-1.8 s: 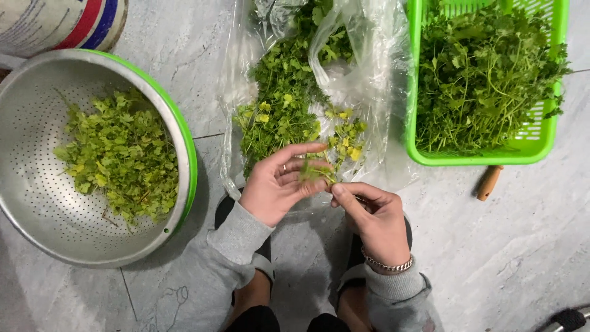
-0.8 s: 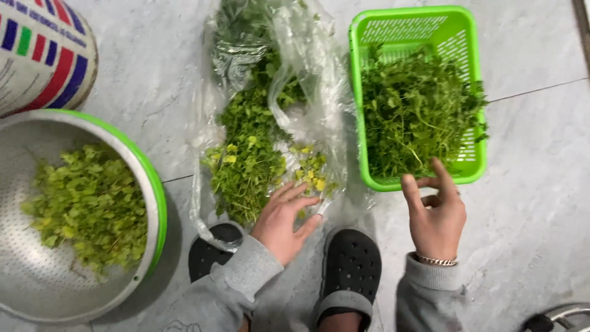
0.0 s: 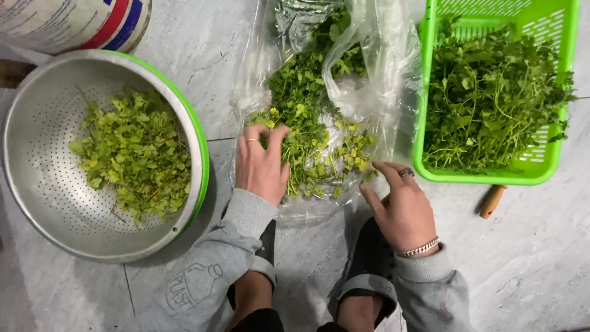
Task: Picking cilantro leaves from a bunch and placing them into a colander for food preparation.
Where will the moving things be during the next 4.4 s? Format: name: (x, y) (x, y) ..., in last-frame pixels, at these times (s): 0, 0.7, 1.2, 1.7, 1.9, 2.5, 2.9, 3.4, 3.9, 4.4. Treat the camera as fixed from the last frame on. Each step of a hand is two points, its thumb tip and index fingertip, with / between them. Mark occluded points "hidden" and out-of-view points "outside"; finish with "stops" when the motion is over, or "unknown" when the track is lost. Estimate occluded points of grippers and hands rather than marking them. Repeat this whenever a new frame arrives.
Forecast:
bunch of cilantro: (297, 143) (291, 144) (287, 139) (288, 140) (290, 139) (298, 137) (288, 143) (283, 140) (288, 142) (288, 143)
left hand: (282, 160)/(286, 132) (274, 173)/(278, 151) (285, 167)/(258, 144) (278, 167)/(266, 145) (287, 161)/(266, 146) (305, 202)/(293, 173) (237, 141)/(241, 154) (278, 179)/(264, 151) (284, 185)/(266, 158) (274, 163)/(267, 162)
right hand: (363, 189)/(374, 166) (324, 180)/(327, 176) (305, 164)/(311, 162) (303, 162)/(308, 157) (304, 166)/(312, 158) (300, 159)/(324, 158) (318, 166)/(312, 163) (309, 165)/(315, 157) (303, 172)/(321, 149) (321, 170)/(328, 149)

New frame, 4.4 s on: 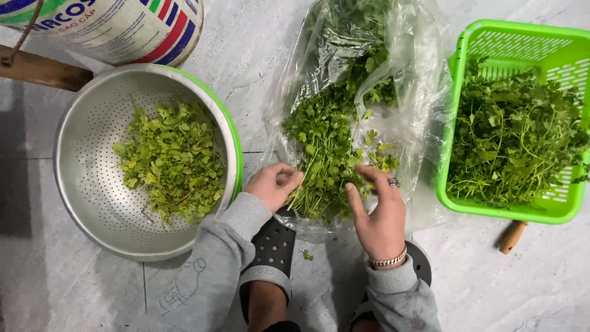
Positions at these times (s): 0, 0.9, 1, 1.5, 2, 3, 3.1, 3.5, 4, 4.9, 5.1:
bunch of cilantro: (323, 157) (322, 147) (325, 146) (323, 145) (324, 144) (322, 141) (321, 142) (320, 142) (321, 142) (322, 135) (319, 142)
left hand: (302, 175)/(294, 174) (297, 169)/(300, 169) (305, 171)/(302, 170) (305, 178)/(292, 169) (302, 180)/(300, 177) (303, 178)/(303, 195) (301, 179)/(303, 197) (297, 178)/(301, 191) (308, 173)/(293, 177) (309, 187)/(294, 175) (295, 177)/(292, 174)
right hand: (350, 184)/(358, 166) (336, 185)/(335, 178) (327, 186)/(325, 182) (329, 189)/(329, 187) (332, 177)/(321, 198) (316, 180)/(321, 174) (318, 180)/(321, 176) (317, 182)/(322, 176) (323, 192)/(322, 187) (317, 165)/(315, 158) (337, 163)/(339, 151)

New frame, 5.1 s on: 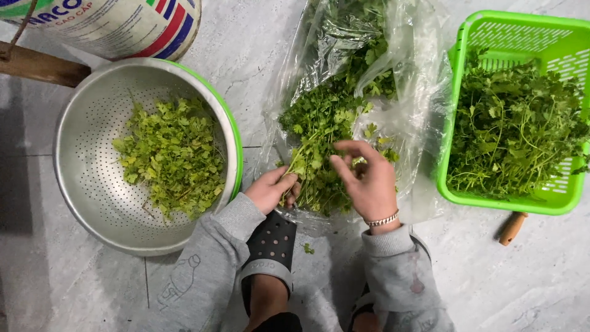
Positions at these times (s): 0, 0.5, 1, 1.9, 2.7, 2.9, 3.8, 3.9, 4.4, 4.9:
bunch of cilantro: (316, 138) (317, 138) (316, 136) (315, 138) (318, 139) (317, 138) (302, 133) stops
left hand: (293, 174)/(290, 171) (290, 173)/(299, 175) (290, 174)/(296, 178) (291, 173)/(298, 177) (299, 168)/(294, 170) (318, 174)/(290, 170) (278, 160)/(282, 171) (279, 160)/(279, 173) (276, 167)/(278, 167) (281, 172)/(283, 187)
right hand: (333, 159)/(336, 147) (318, 171)/(320, 168) (363, 164)/(368, 162) (337, 191)/(336, 187) (310, 189)/(316, 183) (310, 189)/(311, 183) (307, 186)/(303, 171) (305, 183)/(305, 171) (291, 190)/(293, 185) (304, 188)/(303, 175)

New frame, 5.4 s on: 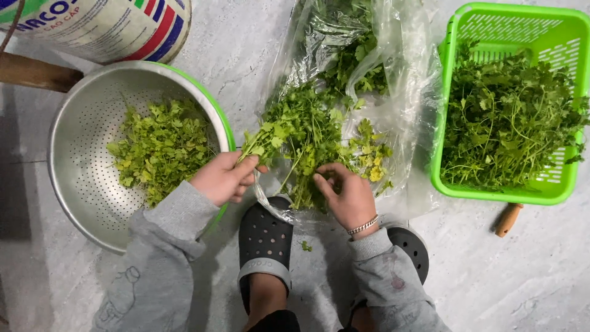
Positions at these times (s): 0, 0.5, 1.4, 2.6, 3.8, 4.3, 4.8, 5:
bunch of cilantro: (284, 127) (288, 129) (276, 132) (255, 122) (339, 156) (351, 165) (342, 149) (341, 148)
left hand: (254, 157)/(260, 174) (258, 165)/(262, 181) (236, 151)/(241, 170) (191, 162)/(214, 181) (320, 220)/(321, 221) (293, 161)/(303, 162) (338, 189)/(336, 173) (330, 189)/(326, 179)
right hand: (317, 177)/(318, 173) (311, 178)/(315, 185) (348, 174)/(351, 183) (327, 139)/(337, 137) (317, 212)/(336, 223) (341, 220)/(339, 232) (339, 217)/(347, 206) (341, 215)/(347, 210)

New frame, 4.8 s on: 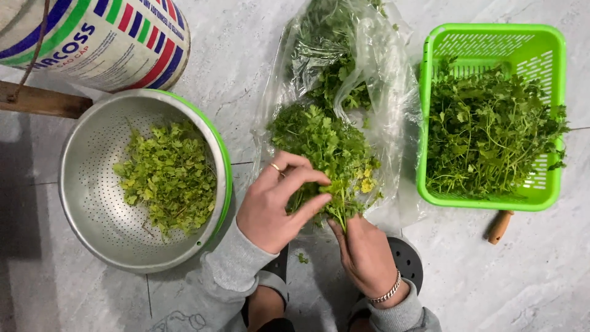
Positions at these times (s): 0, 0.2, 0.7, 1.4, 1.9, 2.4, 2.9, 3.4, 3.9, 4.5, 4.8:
bunch of cilantro: (332, 161) (330, 160) (320, 161) (318, 170) (315, 165) (314, 162) (315, 168) (314, 165) (315, 164) (317, 172) (318, 172)
left hand: (326, 198)/(323, 183) (318, 198)/(314, 189) (281, 191)/(277, 182) (223, 145)/(219, 135) (309, 196)/(313, 170) (304, 203)/(307, 193) (293, 191)/(293, 181) (306, 199)/(298, 194) (309, 228)/(302, 225) (300, 202)/(286, 183) (288, 189)/(288, 189)
right hand: (332, 226)/(339, 215) (333, 223)/(339, 219) (330, 221)/(324, 228) (331, 221)/(326, 232) (321, 228)/(320, 237) (329, 224)/(321, 235) (335, 219)/(316, 225) (333, 220)/(313, 228) (339, 219)/(319, 219) (338, 222)/(328, 236) (344, 221)/(336, 236)

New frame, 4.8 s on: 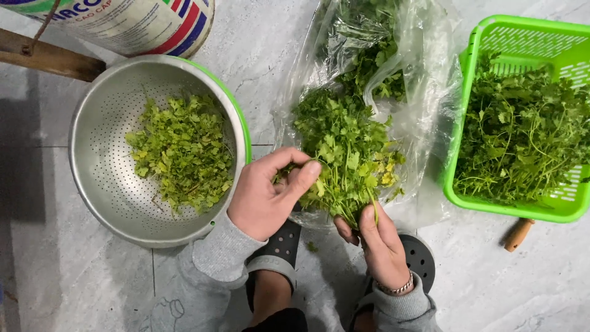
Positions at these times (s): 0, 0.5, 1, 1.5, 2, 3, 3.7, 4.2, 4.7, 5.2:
bunch of cilantro: (345, 159) (357, 160) (353, 160) (350, 158) (350, 158) (347, 159) (340, 161) (344, 157) (343, 164) (338, 161)
left hand: (318, 173)/(317, 173) (301, 181)/(300, 166) (298, 172)/(299, 158) (316, 182)/(310, 168) (309, 186)/(305, 180) (251, 136)/(253, 130) (276, 155)/(276, 143) (336, 190)/(336, 186) (323, 152)/(327, 146) (200, 129)/(198, 121)
right hand: (368, 212)/(358, 226) (379, 206)/(373, 223) (369, 212)/(369, 226) (359, 215)/(354, 224) (362, 216)/(351, 219) (363, 215)/(355, 217) (350, 226)/(347, 236) (344, 231)/(337, 235) (346, 230)/(340, 233) (353, 227)/(345, 234)

